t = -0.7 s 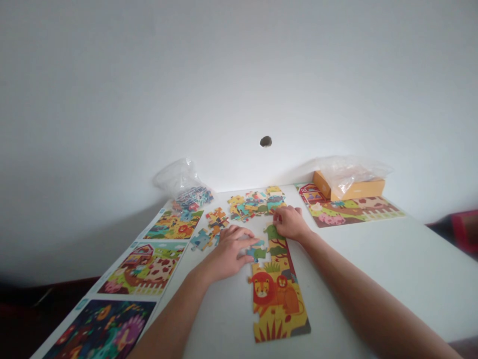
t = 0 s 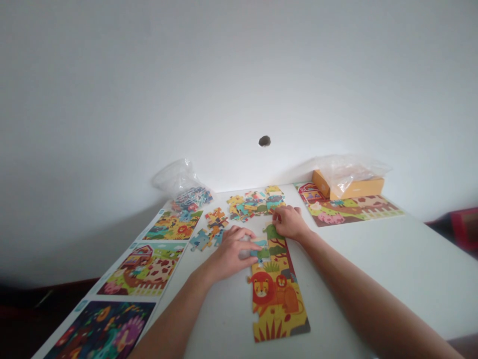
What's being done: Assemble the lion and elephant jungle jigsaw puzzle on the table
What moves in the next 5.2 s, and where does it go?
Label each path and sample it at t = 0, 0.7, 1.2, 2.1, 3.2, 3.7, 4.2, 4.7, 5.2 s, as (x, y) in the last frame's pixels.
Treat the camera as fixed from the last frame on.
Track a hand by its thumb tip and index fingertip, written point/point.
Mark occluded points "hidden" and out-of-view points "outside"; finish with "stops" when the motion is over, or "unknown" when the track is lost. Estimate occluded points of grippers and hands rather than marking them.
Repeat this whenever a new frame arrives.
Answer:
blue and green puzzle piece: (260, 251) (260, 253) (261, 252) (259, 258) (234, 231) hidden hidden hidden hidden
left hand: (256, 259)/(262, 252) (257, 262)/(265, 255) (255, 260)/(265, 258) (261, 268)/(268, 252) (238, 232)/(239, 222) (253, 240)/(257, 225) (245, 234)/(246, 224) (249, 240)/(252, 227) (271, 279)/(278, 251)
right hand: (279, 223)/(276, 222) (278, 223)/(276, 222) (279, 223)/(276, 222) (279, 222)/(276, 222) (274, 211)/(278, 208) (273, 213)/(270, 203) (278, 211)/(280, 203) (287, 210)/(283, 202) (276, 212)/(278, 206)

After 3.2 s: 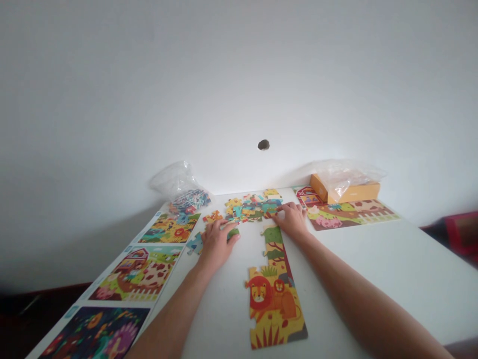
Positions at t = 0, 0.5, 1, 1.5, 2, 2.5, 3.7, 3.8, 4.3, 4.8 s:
assembled lion puzzle section: (276, 292) (276, 292) (276, 292) (276, 292) (276, 292) (280, 295) (283, 303) stops
blue and cream elephant puzzle piece: hidden (271, 210) (273, 210) (276, 212) (277, 212) (262, 225) (250, 240) stops
left hand: (235, 235)/(237, 225) (251, 244)/(255, 229) (242, 238)/(244, 227) (246, 244)/(250, 231) (268, 284)/(276, 255) (247, 244)/(253, 224) (244, 248)/(249, 237) (244, 247)/(248, 237) (226, 244)/(240, 229) (228, 241)/(241, 227)
right hand: (272, 215)/(276, 211) (271, 216)/(268, 206) (275, 214)/(278, 206) (285, 214)/(281, 205) (274, 216)/(276, 210) (263, 233)/(261, 215) (272, 248)/(264, 231) (272, 249)/(264, 231) (270, 241)/(263, 229) (260, 233)/(256, 220)

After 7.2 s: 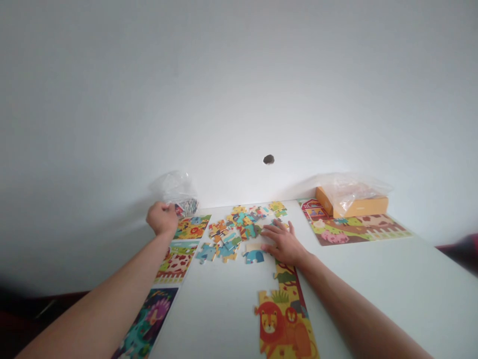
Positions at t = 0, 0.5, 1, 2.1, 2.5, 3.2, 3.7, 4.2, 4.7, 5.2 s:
left hand: (174, 205)/(172, 208) (221, 225)/(223, 217) (235, 227)/(234, 222) (227, 227)/(229, 222) (228, 228)/(229, 225) (247, 243)/(251, 230) (240, 234)/(249, 223) (251, 242)/(257, 231) (250, 230)/(249, 218) (246, 222)/(242, 210)
right hand: (262, 247)/(260, 235) (259, 246)/(257, 235) (260, 235)/(258, 228) (259, 238)/(257, 230) (275, 232)/(267, 228) (263, 242)/(258, 231) (262, 233)/(260, 229) (259, 234)/(256, 224) (266, 226)/(268, 229) (269, 224)/(269, 227)

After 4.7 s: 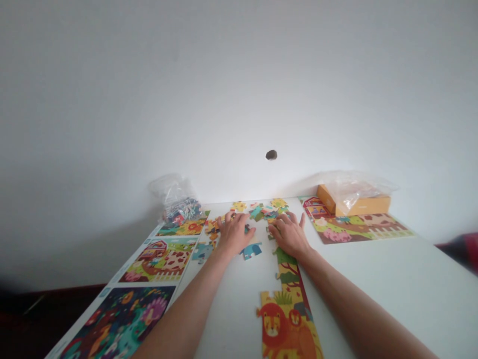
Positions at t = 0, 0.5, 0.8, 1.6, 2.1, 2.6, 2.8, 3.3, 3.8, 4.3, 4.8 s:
cream puzzle piece with green, teal and red patches: hidden hidden hidden (259, 215) (262, 236) (265, 259) (263, 265) (257, 259) (259, 264) (260, 265) (263, 262)
left hand: (253, 229)/(252, 217) (249, 220)/(245, 207) (246, 219)/(248, 207) (253, 220)/(255, 210) (259, 240)/(259, 231) (246, 247)/(252, 235) (256, 253)/(262, 244) (255, 252)/(257, 244) (259, 276)/(264, 256) (257, 276)/(263, 253) (261, 268)/(267, 253)
right hand: (271, 226)/(272, 228) (274, 224)/(273, 226) (269, 229)/(266, 220) (273, 225)/(270, 220) (274, 228)/(269, 222) (270, 243)/(265, 247) (272, 245)/(266, 241) (283, 250)/(278, 245) (283, 253)/(277, 249) (284, 251)/(285, 249) (284, 252)/(286, 251)

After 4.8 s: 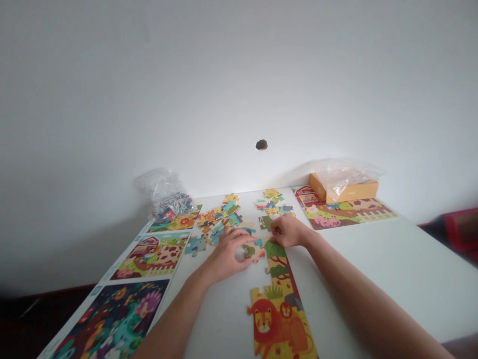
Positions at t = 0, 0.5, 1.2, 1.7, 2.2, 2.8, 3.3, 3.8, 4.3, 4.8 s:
cream puzzle piece with green, teal and red patches: (253, 250) (251, 257) (250, 260) (250, 261) (252, 260) (251, 258) (250, 254) (197, 228) hidden hidden
left hand: (251, 256)/(257, 242) (249, 263)/(256, 257) (252, 273)/(256, 252) (252, 273)/(256, 250) (255, 276)/(256, 254) (250, 270)/(254, 253) (253, 256)/(259, 244) (196, 229)/(196, 221) (209, 236)/(211, 231) (218, 240)/(224, 231)
right hand: (274, 240)/(277, 239) (272, 244)/(274, 243) (272, 247)/(275, 246) (271, 247)/(275, 245) (266, 255)/(275, 246) (264, 254)/(273, 244) (262, 254)/(272, 244) (263, 254)/(272, 244) (263, 243)/(270, 241) (261, 245)/(257, 239)

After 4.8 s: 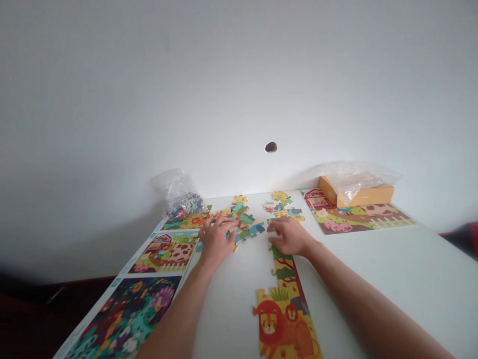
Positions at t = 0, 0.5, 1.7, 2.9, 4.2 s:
blue and green puzzle piece: (238, 236) (232, 228) (253, 241) (250, 255) (247, 244)
left hand: (234, 233)/(239, 226) (229, 225)/(231, 217) (249, 234)/(251, 230) (239, 228)/(244, 227) (243, 246)/(247, 232)
right hand: (273, 239)/(270, 234) (273, 238)/(267, 232) (278, 230)/(271, 229) (275, 235)/(271, 233) (285, 223)/(280, 216)

